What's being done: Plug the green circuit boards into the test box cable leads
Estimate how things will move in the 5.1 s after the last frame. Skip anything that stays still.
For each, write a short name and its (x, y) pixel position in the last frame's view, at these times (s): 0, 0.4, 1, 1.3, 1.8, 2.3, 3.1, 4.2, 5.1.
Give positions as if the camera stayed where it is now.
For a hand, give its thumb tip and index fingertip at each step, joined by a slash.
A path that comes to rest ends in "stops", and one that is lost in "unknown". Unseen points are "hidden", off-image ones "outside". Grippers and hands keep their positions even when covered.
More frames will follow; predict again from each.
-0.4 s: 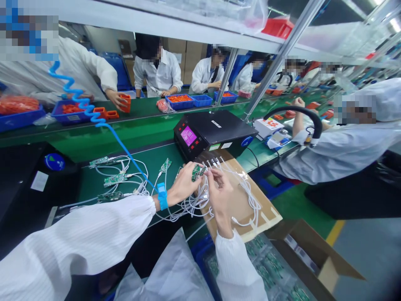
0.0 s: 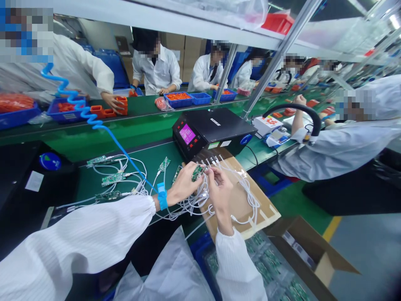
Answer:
green circuit board: hidden hidden hidden hidden (190, 164) (180, 180) (189, 182) (216, 194) (216, 191)
green circuit board: hidden hidden hidden hidden hidden hidden (184, 198) (200, 209) (204, 185)
white cable lead: hidden hidden hidden hidden hidden (218, 197) (225, 198) (232, 200) (231, 198)
left hand: (202, 175)/(207, 169) (202, 176)/(205, 177) (203, 176)/(205, 178) (204, 176)/(205, 181) (198, 170)/(196, 168) (187, 190)/(183, 189) (194, 173)/(197, 179) (222, 185)/(207, 189) (222, 186)/(208, 190)
right hand: (210, 171)/(208, 168) (209, 170)/(208, 169) (211, 170)/(208, 170) (212, 169)/(209, 170) (208, 168)/(209, 170) (188, 203)/(189, 207) (220, 219)/(217, 220) (223, 221)/(219, 219) (222, 218)/(219, 216)

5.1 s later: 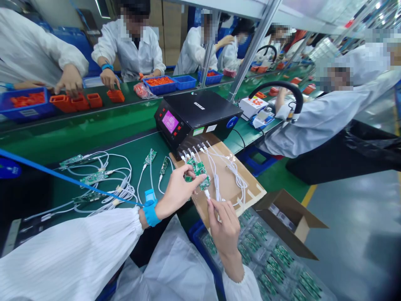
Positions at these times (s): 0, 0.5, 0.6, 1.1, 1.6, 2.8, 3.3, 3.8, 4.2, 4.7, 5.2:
green circuit board: (202, 178) (203, 181) (202, 180) (210, 183) (218, 191) stops
green circuit board: (190, 174) (192, 182) (193, 183) (200, 185) (202, 208) stops
white cable lead: (217, 184) (215, 189) (215, 189) (218, 187) (224, 183) (220, 177) (220, 177) (220, 176) (219, 177) (219, 180) (221, 182)
left hand: (208, 173)/(194, 178) (208, 181)/(197, 184) (208, 180)/(198, 182) (216, 185)/(209, 176) (217, 174)/(222, 180) (222, 178)/(223, 180) (222, 182)/(223, 180) (224, 182)/(221, 189) (224, 181)/(221, 187) (223, 176)/(221, 186) (222, 178)/(218, 188)
right hand: (210, 204)/(206, 202) (219, 219)/(214, 211) (229, 233)/(214, 225) (225, 217)/(220, 210) (225, 187)/(224, 182) (224, 186)/(222, 184) (224, 185)/(222, 185) (224, 185)/(221, 184) (223, 184)/(219, 183) (213, 219)/(214, 217) (215, 213)/(215, 213)

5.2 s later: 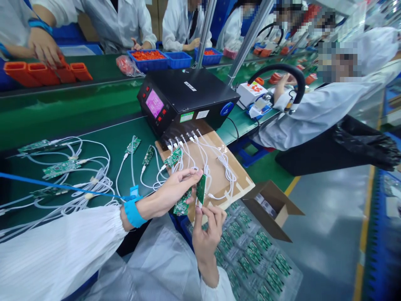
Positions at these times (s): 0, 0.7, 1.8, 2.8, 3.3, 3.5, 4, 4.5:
green circuit board: (200, 189) (185, 201) (193, 201) stops
green circuit board: (182, 205) (178, 180) (218, 177) (216, 177) (217, 178) (214, 178) (212, 181) (216, 179)
white cable lead: (207, 176) (213, 180) (217, 187) stops
left hand: (207, 173)/(203, 182) (184, 163)/(183, 153) (219, 168)/(211, 162) (217, 168)/(208, 162) (217, 169)/(209, 163) (215, 170)/(211, 163) (219, 180)/(211, 173) (222, 178)/(218, 173)
right hand: (199, 208)/(198, 208) (202, 218)/(199, 215) (226, 194)/(227, 189) (227, 194)/(227, 186) (227, 193)/(227, 185) (225, 194)/(222, 186) (226, 195)/(224, 191) (240, 196)/(245, 189)

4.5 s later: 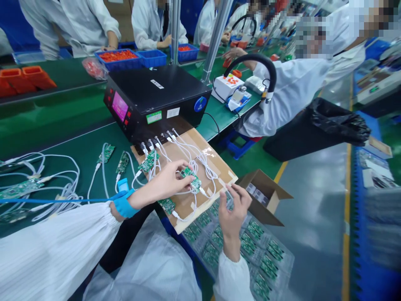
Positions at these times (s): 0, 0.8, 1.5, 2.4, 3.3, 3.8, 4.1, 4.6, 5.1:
green circuit board: (192, 180) (213, 180) (207, 178) (210, 178) (210, 181) (213, 182) (210, 180) (204, 177) (198, 175)
white cable lead: (211, 172) (213, 171) (210, 167) (209, 168) (208, 166) (205, 163) (207, 165) (209, 171) (213, 165)
left hand: (197, 178)/(194, 172) (214, 171)/(213, 173) (211, 173)/(210, 175) (216, 173)/(211, 175) (212, 173)/(208, 176) (219, 175)/(213, 179) (212, 166)/(208, 176) (204, 163)/(205, 170) (150, 137)/(147, 130)
right hand: (220, 192)/(224, 185) (223, 176)/(221, 172) (211, 174)/(209, 172) (214, 173)/(212, 168) (212, 172)/(208, 175) (218, 174)/(212, 173) (209, 204)/(208, 201) (209, 198)/(206, 195) (213, 189)/(213, 185)

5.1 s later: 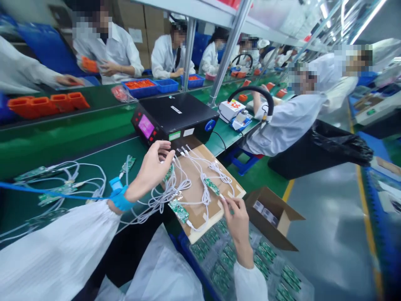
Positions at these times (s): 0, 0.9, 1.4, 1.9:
left hand: (174, 152)/(171, 146) (160, 150)/(161, 135) (160, 152)/(158, 135) (149, 140)/(146, 124)

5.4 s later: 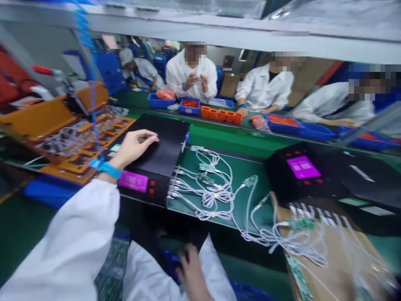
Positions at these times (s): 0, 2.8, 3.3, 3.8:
right hand: (185, 260)/(184, 248) outside outside outside

